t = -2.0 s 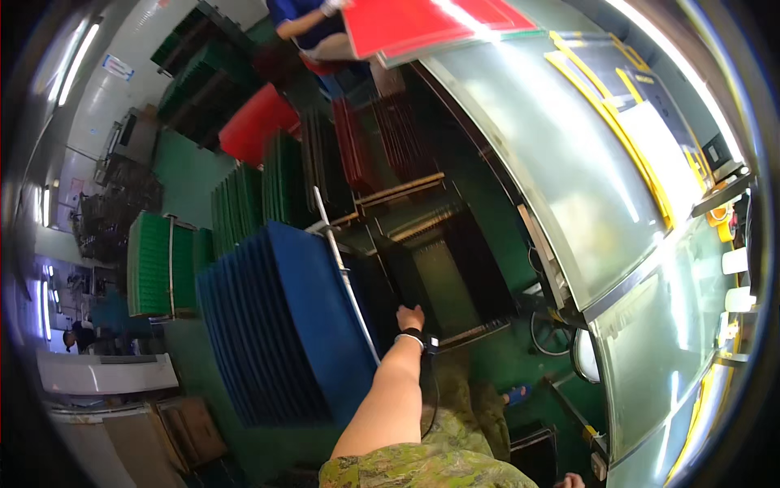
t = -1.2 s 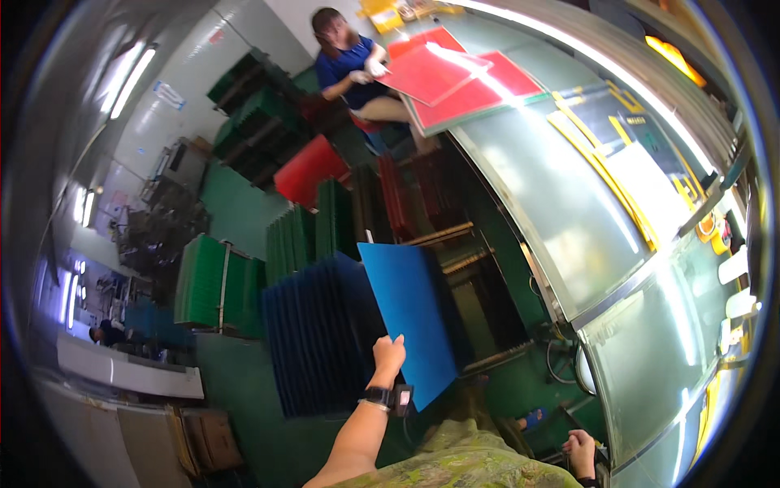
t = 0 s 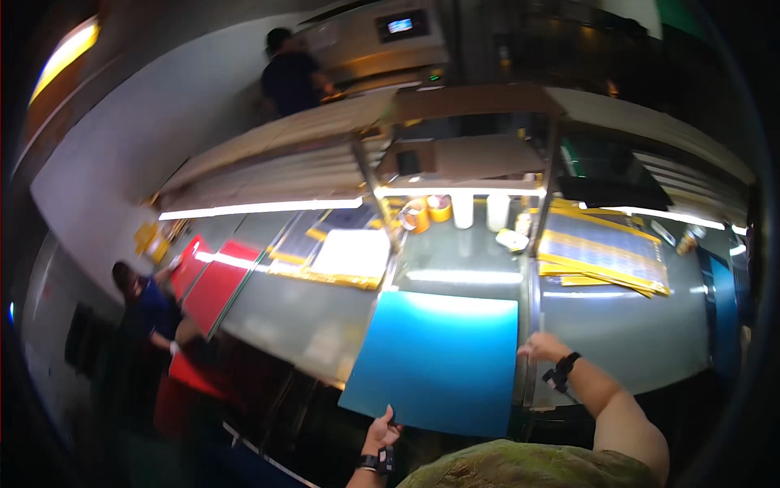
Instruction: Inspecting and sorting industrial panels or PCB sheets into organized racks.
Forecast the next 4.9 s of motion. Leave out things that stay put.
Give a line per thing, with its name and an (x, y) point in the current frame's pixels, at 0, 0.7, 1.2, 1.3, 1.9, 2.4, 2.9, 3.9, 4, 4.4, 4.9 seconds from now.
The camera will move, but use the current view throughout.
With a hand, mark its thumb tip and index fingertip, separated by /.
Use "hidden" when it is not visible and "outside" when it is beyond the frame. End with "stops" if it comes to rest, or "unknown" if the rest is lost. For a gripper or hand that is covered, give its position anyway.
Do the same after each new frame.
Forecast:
blue panel: (436, 360) (441, 355) (451, 342) stops
stack of blue panels and films: (606, 177) (620, 195) (629, 353) (626, 364) (626, 355) (615, 360) (632, 364) (610, 354) (610, 355) (610, 353) (588, 361)
black circuit-pattern film: hidden hidden (624, 356) (620, 367) (619, 357) (605, 362) (620, 353) (607, 354) (608, 356) (612, 351) (663, 313)
left hand: (392, 404)/(399, 402) (392, 405)/(405, 415) (452, 353)/(456, 364) (495, 355)/(496, 366) (571, 362)/(572, 370) (551, 379)/(543, 401) (589, 357)/(589, 364) (560, 361)/(571, 373) (561, 363)/(571, 375) (560, 357)/(576, 372) (546, 374)/(541, 384)
right hand: (525, 344)/(534, 350) (625, 233)/(622, 229) (615, 435)/(611, 427) (612, 439)/(608, 432) (594, 433)/(598, 424) (585, 426)/(574, 436) (622, 416)/(631, 395) (550, 443)/(566, 423) (549, 438)/(564, 423) (565, 429)/(565, 430) (690, 371)/(686, 371)

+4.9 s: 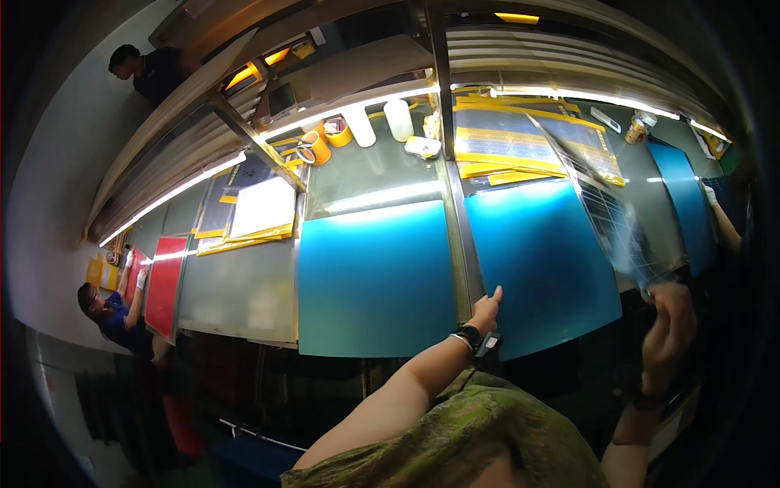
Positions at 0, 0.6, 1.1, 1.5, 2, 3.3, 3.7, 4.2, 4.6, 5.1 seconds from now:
black circuit-pattern film: (615, 220) (521, 280) (373, 289) (374, 281) (373, 279) (373, 276) (377, 287) (379, 282) stops
left hand: (498, 285)/(497, 295) (457, 272)/(460, 275) (303, 251)/(304, 253) (303, 234)/(305, 234) (303, 235)/(305, 237) (306, 237)/(307, 238) (316, 242)/(312, 243) (322, 238)/(322, 223) stops
right hand: (664, 297)/(659, 296) (606, 353)/(606, 348) (471, 345)/(473, 349) (468, 351)/(473, 354) (469, 351)/(472, 355) (468, 352)/(474, 356) (475, 356)/(480, 359) (477, 358)/(483, 359) (481, 361)/(487, 363) (478, 359)/(485, 355)

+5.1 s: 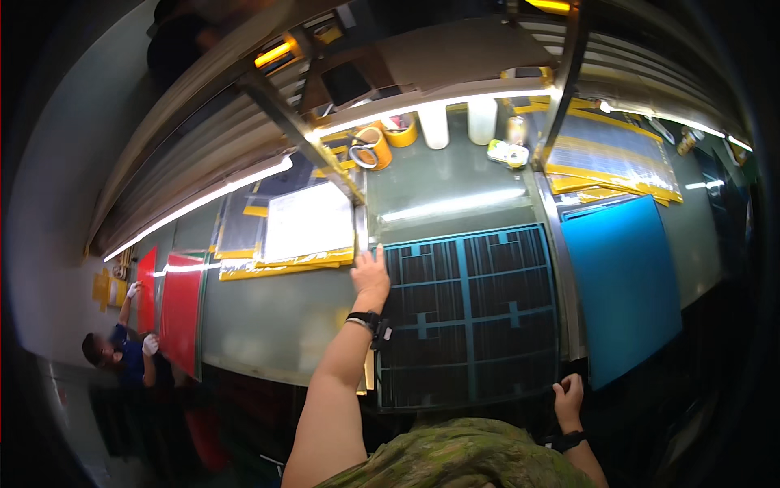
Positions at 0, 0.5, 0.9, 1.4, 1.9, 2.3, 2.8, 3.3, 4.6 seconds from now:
blue panel: (468, 320) (468, 320) (468, 320) (468, 320) (467, 321) (484, 370) (513, 326) (538, 342) (538, 342)
stack of blue panels and films: (622, 287) (622, 287) (622, 287) (622, 287) (622, 287) (622, 287) (622, 287) (605, 276) (617, 293)
left hand: (382, 266)/(378, 246) (385, 269)/(376, 249) (394, 267)/(374, 248) (401, 357)/(374, 338) (383, 394)/(393, 398) (304, 405)/(316, 398) (447, 364)/(416, 331) (436, 355)/(404, 325) (582, 315)/(594, 328)
right hand: (557, 386)/(565, 382) (529, 249)/(538, 226) (535, 266)/(544, 238) (560, 412)/(568, 385) (563, 351)/(543, 343) (596, 324)/(584, 320) (564, 234)/(570, 222) (626, 335)/(618, 340) (572, 402)/(590, 380)

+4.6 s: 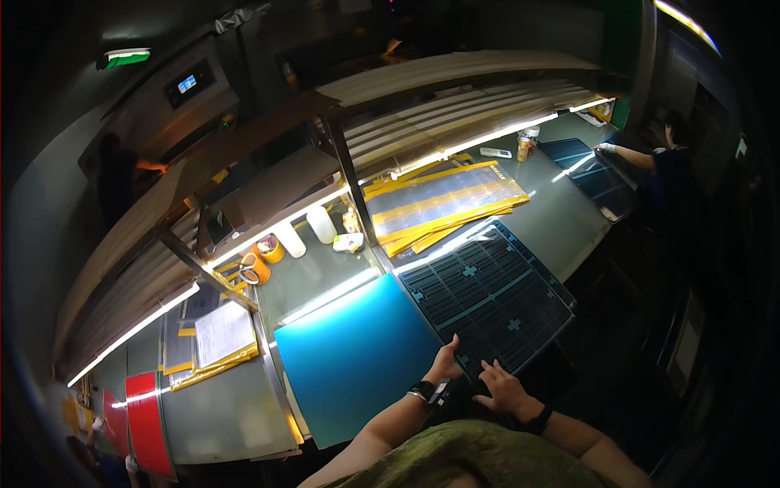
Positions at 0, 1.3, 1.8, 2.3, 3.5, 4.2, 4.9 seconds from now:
black circuit-pattern film: (487, 303) (479, 287) (336, 262) (328, 345) (370, 321) (369, 326) (358, 348)
blue panel: (487, 305) (484, 322) (282, 426) outside outside outside hidden
left hand: (456, 333)/(475, 338) (459, 324)/(461, 319) (280, 479)/(280, 473) outside outside outside (306, 452)/(339, 446)
right hand: (475, 400)/(483, 377) (498, 360)/(497, 351) (473, 212)/(459, 198) (420, 332)/(404, 341) (459, 335)/(440, 338) (454, 339)/(442, 342) (454, 349)/(437, 349)

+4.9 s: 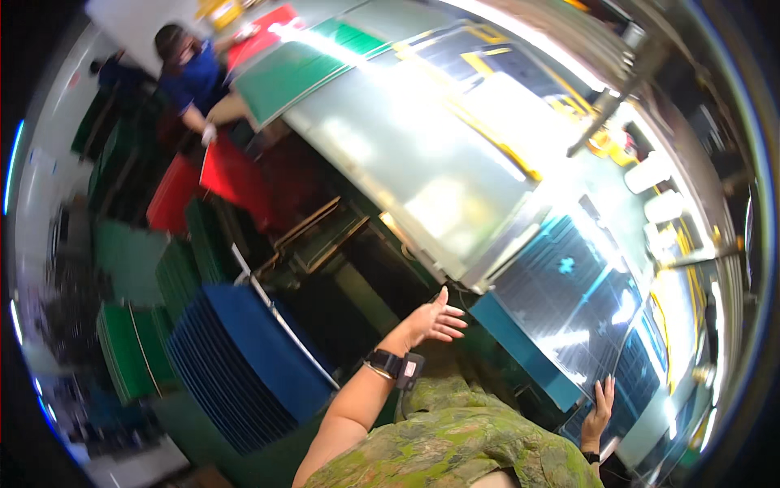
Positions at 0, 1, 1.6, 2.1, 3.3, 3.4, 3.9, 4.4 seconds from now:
black circuit-pattern film: (579, 299) (540, 315) (559, 304) (558, 303) (562, 305) (564, 306) (560, 309) (557, 308)
left hand: (446, 287)/(459, 313) (441, 309)/(435, 306) (452, 307)/(448, 303) (454, 306)/(450, 303) (461, 303)/(456, 296) (464, 303)/(457, 295) (450, 307)/(446, 314) (513, 277)/(524, 246)
right hand: (599, 403)/(598, 387) (532, 418)/(527, 419) (554, 407)/(556, 411) (551, 405)/(551, 411) (551, 408)/(551, 413) (552, 409)/(552, 414) (606, 347)/(617, 333) (620, 315)/(630, 302)

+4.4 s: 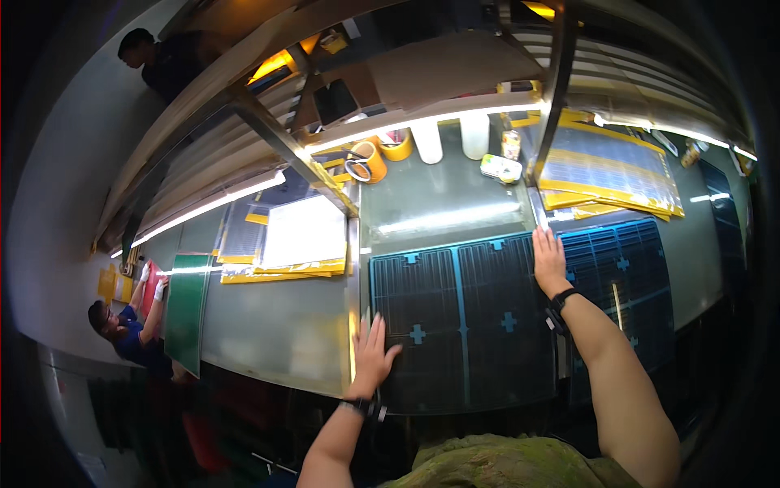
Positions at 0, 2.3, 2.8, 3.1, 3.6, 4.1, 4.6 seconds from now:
blue panel: (463, 327) hidden hidden hidden (318, 460) outside (321, 375)
blue panel: hidden hidden hidden (352, 460) (324, 458) (254, 476) (323, 371)
left hand: (398, 348)/(380, 323) (326, 456)/(325, 455) (362, 444)/(365, 449) (366, 444)/(366, 456) (349, 465)/(354, 467) outside (347, 441)/(346, 431)
right hand: (540, 252)/(537, 231) (601, 112)/(596, 92) (503, 276)/(499, 259) (539, 365)/(534, 365) (471, 393)/(474, 381) (456, 390)/(448, 382) (427, 366)/(419, 355)

